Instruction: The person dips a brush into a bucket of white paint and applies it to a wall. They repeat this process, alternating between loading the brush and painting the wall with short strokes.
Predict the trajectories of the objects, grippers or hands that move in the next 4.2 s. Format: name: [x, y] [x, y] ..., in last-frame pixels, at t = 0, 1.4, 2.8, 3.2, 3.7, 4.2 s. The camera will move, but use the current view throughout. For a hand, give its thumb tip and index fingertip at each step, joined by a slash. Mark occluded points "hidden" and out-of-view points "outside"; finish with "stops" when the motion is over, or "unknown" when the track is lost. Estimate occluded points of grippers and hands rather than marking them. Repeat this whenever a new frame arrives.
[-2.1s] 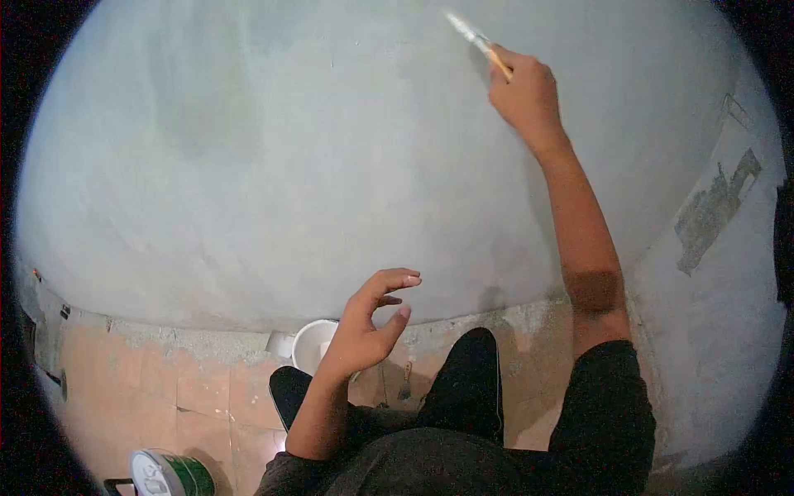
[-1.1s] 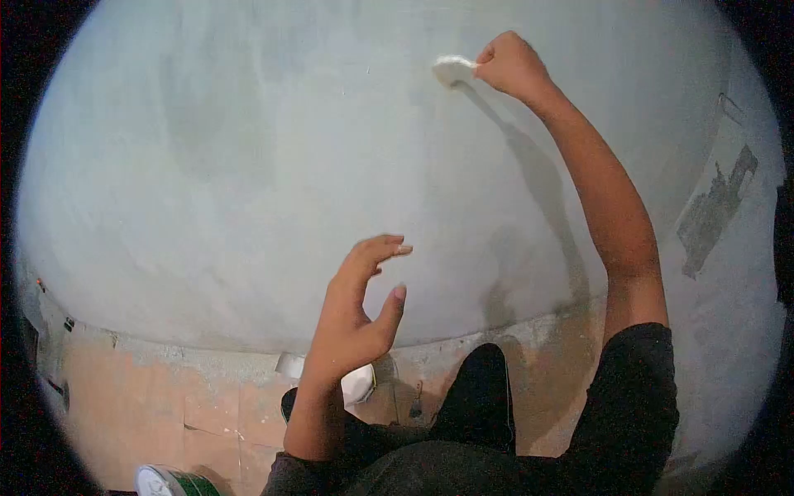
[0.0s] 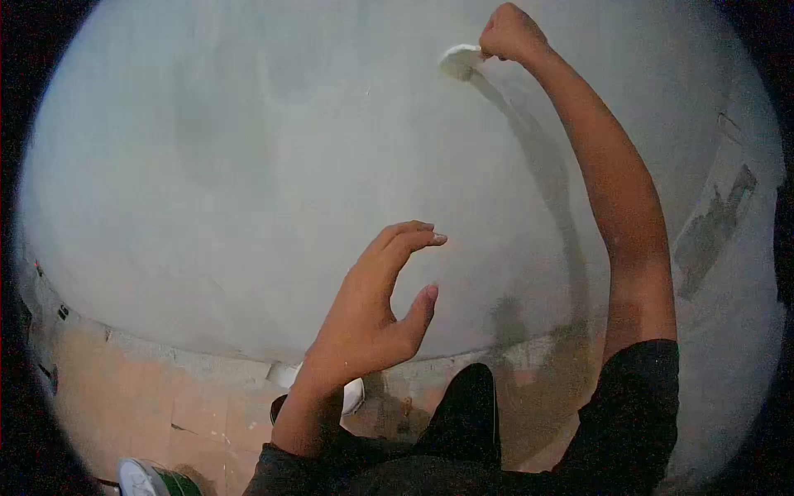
paintbrush with yellow handle: [469, 56] [442, 17] [379, 380] [342, 379] [341, 384] hidden
left hand: [428, 289]/[445, 239] [416, 308]/[425, 260] [300, 365]/[299, 356] [293, 363]/[291, 354] [299, 356]/[292, 346] [302, 355]/[295, 347]
right hand: [494, 41]/[502, 35] [454, 28]/[468, 16] [385, 384]/[384, 389] [352, 385]/[353, 386] [341, 382]/[347, 385] [337, 386]/[342, 387]

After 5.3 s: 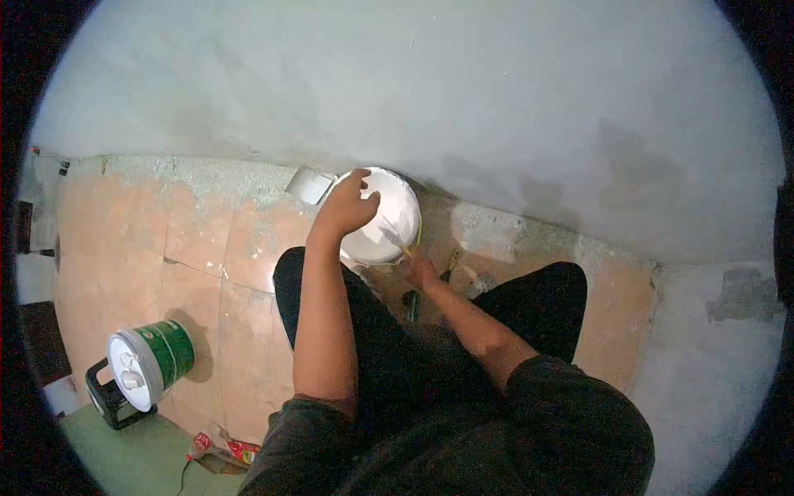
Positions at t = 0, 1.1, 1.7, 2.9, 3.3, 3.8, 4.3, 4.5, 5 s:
paintbrush with yellow handle: [396, 242] [405, 229] [404, 216] [406, 216] [403, 215] [408, 219] [413, 203] [439, 195] [481, 189]
left hand: [376, 194]/[365, 173] [376, 199]/[365, 182] [376, 200]/[366, 182] [378, 202]/[368, 185] [377, 202]/[368, 186] [378, 202]/[368, 186] [354, 184]/[333, 164] [351, 183]/[332, 159] [341, 214]/[336, 196]
right hand: [397, 259]/[403, 250] [416, 248]/[419, 257] [425, 227]/[424, 220] [424, 222]/[426, 219] [420, 222]/[423, 218] [427, 226]/[430, 224] [430, 222]/[430, 227] [459, 218]/[453, 228] [491, 221]/[468, 220]

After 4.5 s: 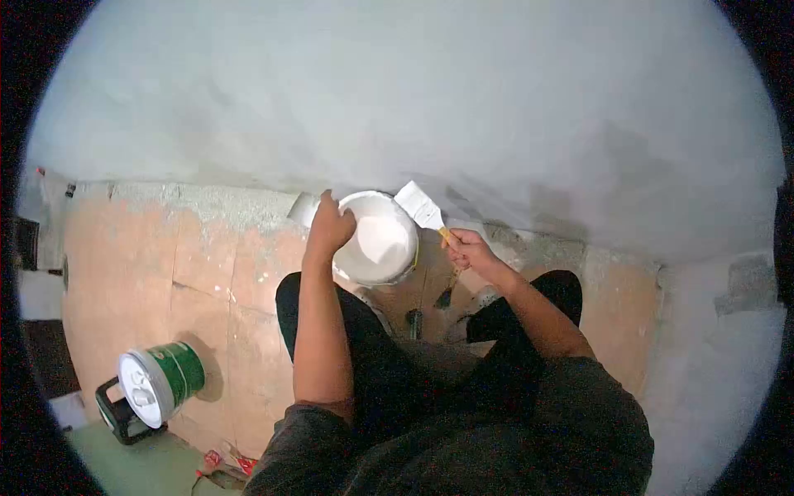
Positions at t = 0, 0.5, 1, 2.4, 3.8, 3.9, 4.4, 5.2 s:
paintbrush with yellow handle: [429, 216] [466, 208] [469, 202] [579, 121] [524, 169] [562, 137] [493, 180] [542, 140]
left hand: [345, 209]/[327, 187] [339, 238]/[333, 221] [349, 229]/[356, 212] [453, 278]/[478, 251] [460, 296]/[486, 269] stops
right hand: [449, 238]/[445, 247] [477, 239]/[455, 239] [461, 234]/[469, 222] [574, 168]/[581, 152] [525, 194]/[531, 184] [567, 168]/[571, 158] [497, 192]/[481, 197] [542, 158]/[519, 167]

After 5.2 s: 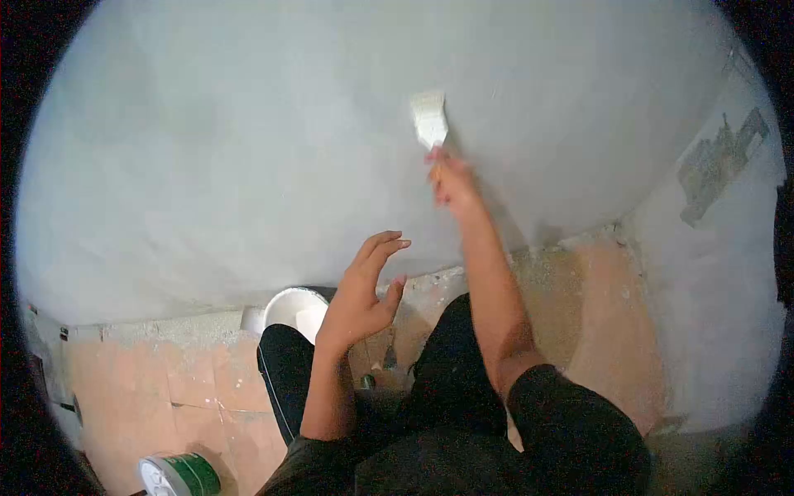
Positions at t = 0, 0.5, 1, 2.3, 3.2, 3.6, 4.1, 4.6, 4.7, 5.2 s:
paintbrush with yellow handle: [432, 134] [425, 200] [440, 140] [403, 215] [395, 215] [399, 105] [398, 217] [432, 89] [436, 81] [414, 229]
left hand: [401, 278]/[411, 241] [410, 281]/[421, 244] [404, 276]/[413, 238] [388, 275]/[394, 236] [380, 273]/[387, 235] [380, 267]/[385, 232] [388, 269]/[395, 234] [387, 275]/[394, 240] [391, 275]/[398, 240] [401, 279]/[409, 243]
right hand: [437, 147]/[426, 166] [432, 202]/[426, 219] [437, 156]/[427, 173] [405, 210]/[402, 232] [396, 216]/[393, 236] [407, 107]/[405, 138] [395, 221]/[392, 248] [442, 94]/[436, 123] [445, 92]/[439, 125] [417, 221]/[417, 240]

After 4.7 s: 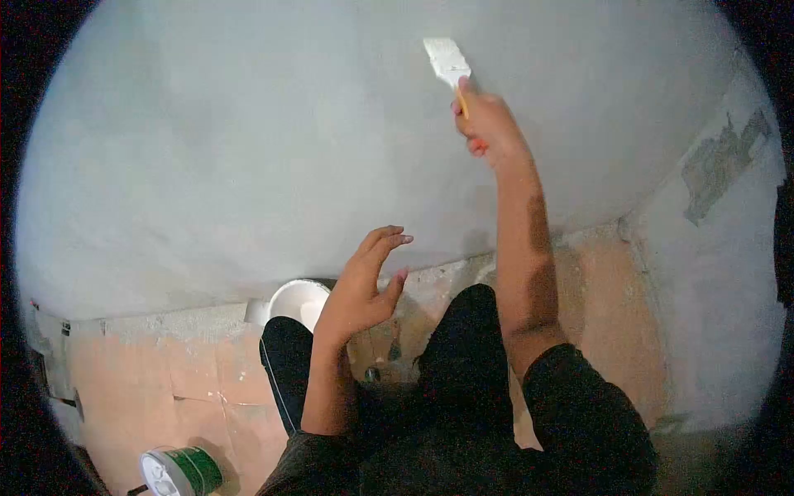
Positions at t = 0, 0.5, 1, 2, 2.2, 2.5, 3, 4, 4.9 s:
paintbrush with yellow handle: [454, 73] [424, 224] [466, 66] [416, 89] [401, 157] [399, 206] [393, 60] [381, 63] [397, 125]
left hand: [404, 273]/[412, 237] [415, 278]/[424, 241] [418, 275]/[429, 238] [414, 269]/[424, 233] [404, 268]/[413, 230] [399, 264]/[406, 223] [396, 266]/[403, 228] [386, 263]/[392, 223] [379, 263]/[386, 226]
right hand: [463, 85]/[456, 119] [428, 216]/[427, 236] [475, 77]/[469, 110] [422, 108]/[416, 139] [400, 172]/[401, 188] [400, 208]/[398, 232] [406, 75]/[401, 114] [391, 66]/[384, 105] [407, 126]/[402, 154]

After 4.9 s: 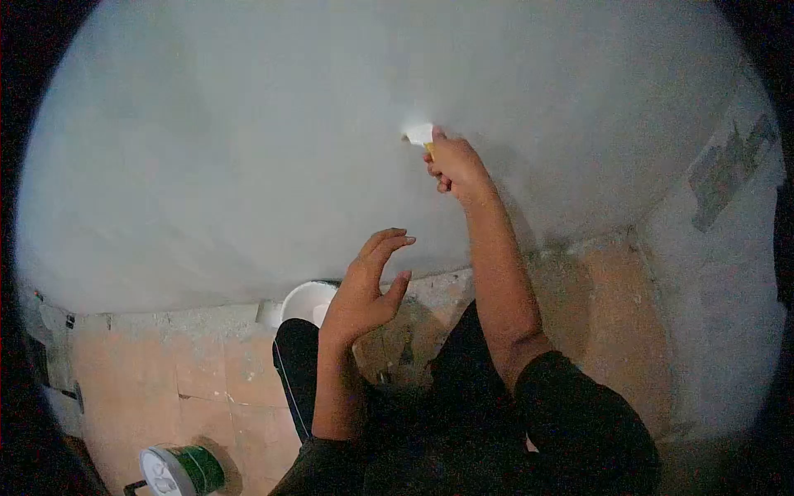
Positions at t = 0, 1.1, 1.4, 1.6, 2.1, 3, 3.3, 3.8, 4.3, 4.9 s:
paintbrush with yellow handle: [423, 136] [429, 71] [402, 156] [402, 214] [404, 73] [396, 290] [374, 306] [345, 313] [325, 311] hidden
left hand: [406, 273]/[415, 237] [426, 267]/[434, 233] [409, 266]/[418, 231] [405, 272]/[414, 237] [404, 281]/[411, 249] [354, 287]/[353, 271] [320, 294]/[316, 281] [300, 300]/[298, 290] [285, 312]/[282, 303] [289, 307]/[290, 296]
right hand: [433, 137]/[428, 165] [434, 92]/[427, 126] [401, 173]/[400, 195] [403, 218]/[401, 240] [416, 81]/[414, 113] [401, 288]/[408, 301] [381, 314]/[386, 321] [351, 314]/[352, 314] [323, 312]/[329, 310] [333, 323]/[336, 320]

